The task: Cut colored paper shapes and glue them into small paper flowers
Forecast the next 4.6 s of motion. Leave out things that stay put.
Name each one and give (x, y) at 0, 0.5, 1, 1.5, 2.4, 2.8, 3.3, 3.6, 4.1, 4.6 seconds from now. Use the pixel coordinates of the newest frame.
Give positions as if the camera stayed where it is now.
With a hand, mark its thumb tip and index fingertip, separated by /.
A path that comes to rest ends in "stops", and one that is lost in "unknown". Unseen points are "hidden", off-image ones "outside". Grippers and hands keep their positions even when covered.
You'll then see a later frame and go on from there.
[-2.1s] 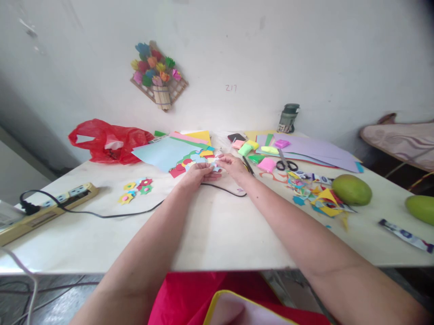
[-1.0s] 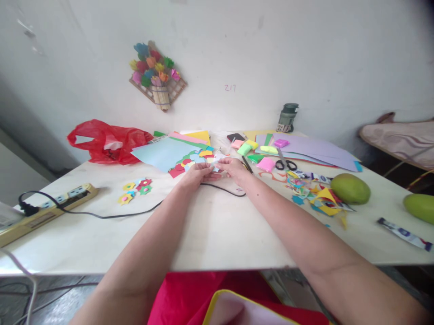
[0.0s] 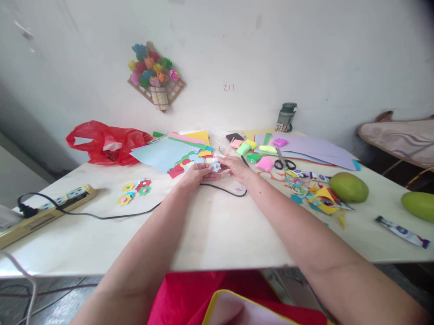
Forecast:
left hand: (215, 168)/(214, 169) (212, 169)/(211, 168) (200, 157)/(202, 161) (217, 167)/(213, 170) (215, 164)/(212, 167) stops

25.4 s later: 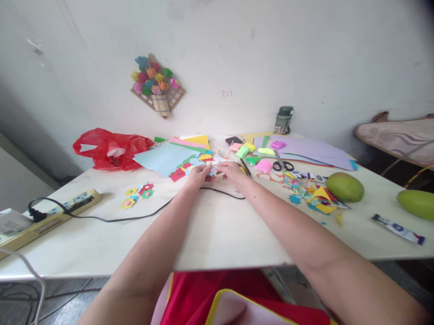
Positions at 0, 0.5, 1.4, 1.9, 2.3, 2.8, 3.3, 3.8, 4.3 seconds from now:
left hand: (214, 164)/(212, 172) (214, 164)/(212, 173) (213, 171)/(211, 174) (216, 173)/(214, 176) (215, 171)/(213, 175) (215, 170)/(214, 174) (212, 165)/(212, 170) stops

